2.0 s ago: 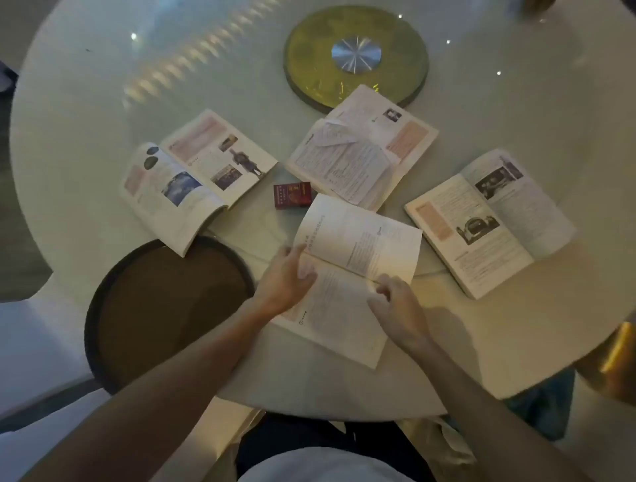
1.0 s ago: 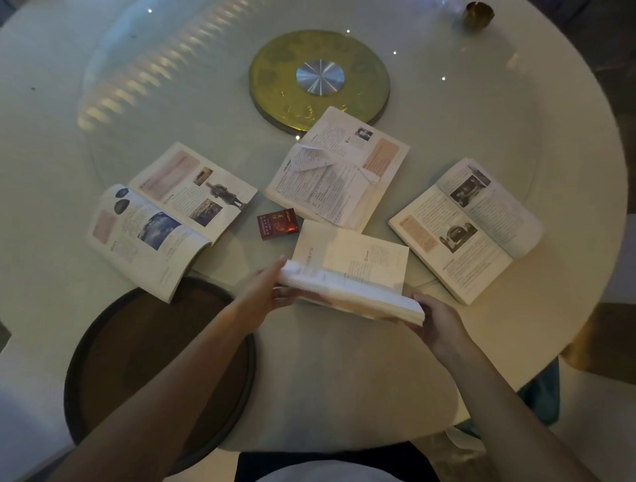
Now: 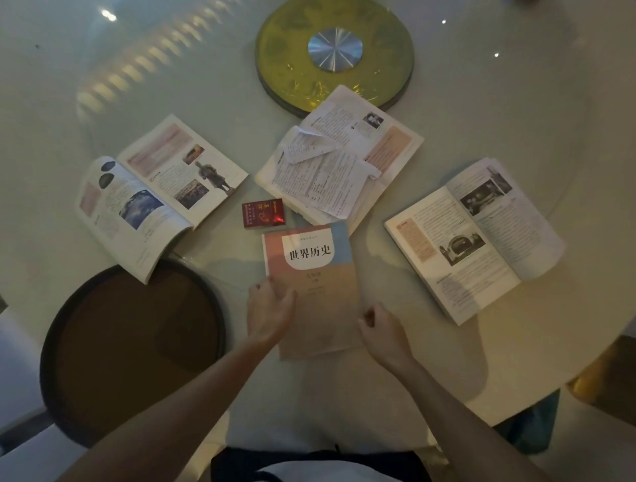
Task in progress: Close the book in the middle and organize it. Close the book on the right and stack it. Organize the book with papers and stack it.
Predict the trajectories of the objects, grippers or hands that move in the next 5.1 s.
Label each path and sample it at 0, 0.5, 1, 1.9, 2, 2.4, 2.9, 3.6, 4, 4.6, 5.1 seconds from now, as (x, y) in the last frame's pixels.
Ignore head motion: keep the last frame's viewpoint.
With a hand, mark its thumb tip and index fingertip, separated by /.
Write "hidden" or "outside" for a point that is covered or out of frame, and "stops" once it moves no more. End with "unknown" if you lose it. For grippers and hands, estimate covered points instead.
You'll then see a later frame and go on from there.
Chinese History book with golden crowd cover: (475, 238) (478, 240) (489, 237) (487, 253) (487, 254) (433, 262) (322, 285) (311, 300) stops
blue World History book with loose papers: (340, 161) (340, 161) (340, 161) (340, 161) (340, 161) (340, 161) (340, 161) (340, 161) (344, 158) (364, 168) (351, 198)
left hand: (294, 289)/(283, 282) (414, 245)/(403, 223) (407, 194)/(395, 203) (472, 262)/(452, 259) (476, 258)/(455, 252) (419, 254)/(424, 251) (289, 294)/(290, 293) (280, 232)/(271, 220) (290, 159)/(271, 151) (312, 164)/(301, 160) (301, 204)/(290, 202)
right hand: (359, 320)/(366, 323) (479, 303)/(480, 309) (500, 301)/(485, 291) (526, 285)/(528, 289) (523, 283)/(521, 289) (469, 286)/(458, 286) (359, 293)/(353, 293) (363, 235)/(362, 244) (370, 200)/(368, 203) (406, 200)/(413, 195) (362, 206)/(358, 205)

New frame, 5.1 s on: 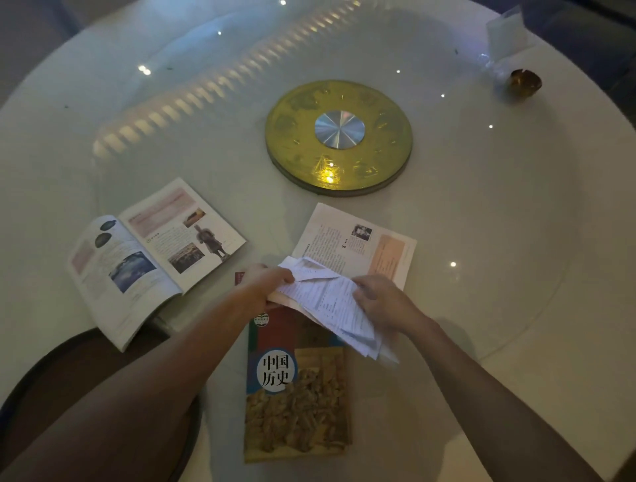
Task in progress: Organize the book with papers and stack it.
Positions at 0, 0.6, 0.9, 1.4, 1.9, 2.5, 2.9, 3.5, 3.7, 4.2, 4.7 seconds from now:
blue World History book with loose papers: (346, 276) (359, 269) (363, 264) (360, 265) (362, 266) (360, 283) (330, 295) (301, 319) (301, 313) (302, 386) (301, 376)
left hand: (294, 282)/(284, 277) (343, 240)/(344, 250) (344, 257)/(347, 269) (354, 291)/(351, 303) (355, 283)/(342, 286) (345, 279)/(347, 265) (298, 299)/(301, 286) (266, 323)/(264, 310) (259, 319)/(259, 311) (259, 390)/(256, 375) (254, 383)/(257, 364)
right hand: (356, 287)/(353, 283) (358, 292)/(359, 292) (392, 269)/(381, 268) (407, 255)/(391, 267) (392, 237)/(390, 249) (391, 249)/(379, 260) (364, 268)/(355, 267) (314, 316)/(319, 296) (324, 319)/(322, 313) (336, 380)/(333, 360) (341, 373)/(339, 359)

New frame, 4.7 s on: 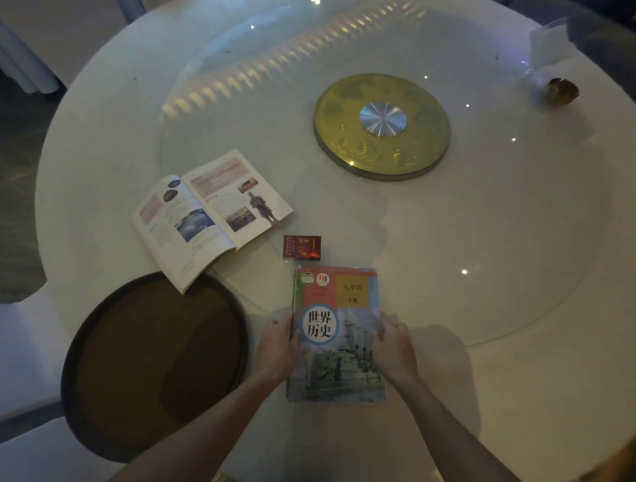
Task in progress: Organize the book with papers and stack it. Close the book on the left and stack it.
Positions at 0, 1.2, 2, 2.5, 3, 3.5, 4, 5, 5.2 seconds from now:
blue World History book with loose papers: (337, 334) (360, 297) (366, 291) (366, 291) (366, 291) (366, 291) hidden hidden hidden
Chinese History book with horse chariot cover: (210, 215) (210, 215) (211, 219) (214, 213) (257, 242) (361, 285) (365, 295) stops
left hand: (300, 331)/(301, 316) (275, 251)/(271, 246) (177, 235)/(169, 249) (195, 206)/(210, 216) (228, 249)/(227, 243) (335, 283)/(331, 275) (333, 298)/(325, 283) (336, 305)/(331, 292) (336, 306)/(327, 287)
right hand: (377, 331)/(374, 321) (360, 242)/(368, 232) (260, 222)/(279, 220) (244, 224)/(238, 220) (305, 241)/(285, 243) (390, 296)/(387, 293) (396, 307)/(401, 305) (393, 304)/(392, 304) (394, 303)/(394, 303)

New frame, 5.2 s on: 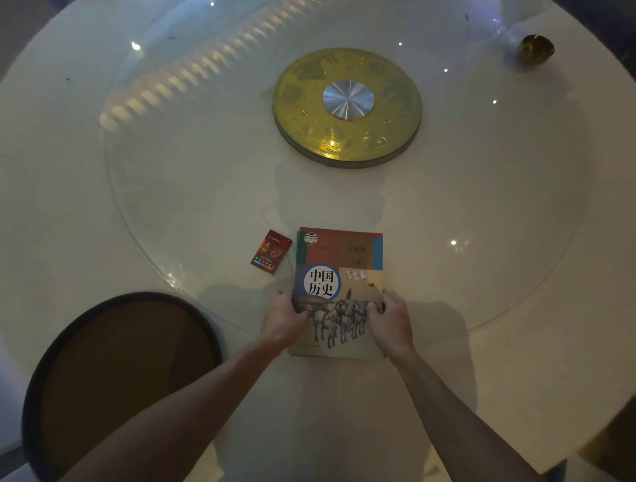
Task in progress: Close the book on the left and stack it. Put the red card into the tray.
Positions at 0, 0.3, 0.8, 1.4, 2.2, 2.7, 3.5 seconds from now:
Chinese History book with horse chariot cover: (338, 293) (337, 295) (338, 292) (340, 280) (341, 278) (336, 275) (336, 275)
small red card box: (270, 251) (270, 251) (270, 251) (270, 251) (270, 251) (269, 251) (186, 298)
left hand: (311, 312)/(302, 292) (337, 245)/(333, 223) (346, 238)/(341, 236) (352, 229)/(346, 223) (306, 305)/(313, 307) (257, 257)/(244, 248) (169, 312)/(158, 308)
right hand: (372, 301)/(373, 300) (370, 380)/(367, 374) (332, 354)/(330, 345) (340, 333)/(334, 323) (378, 314)/(377, 324) (310, 260)/(308, 243) (197, 291)/(201, 286)

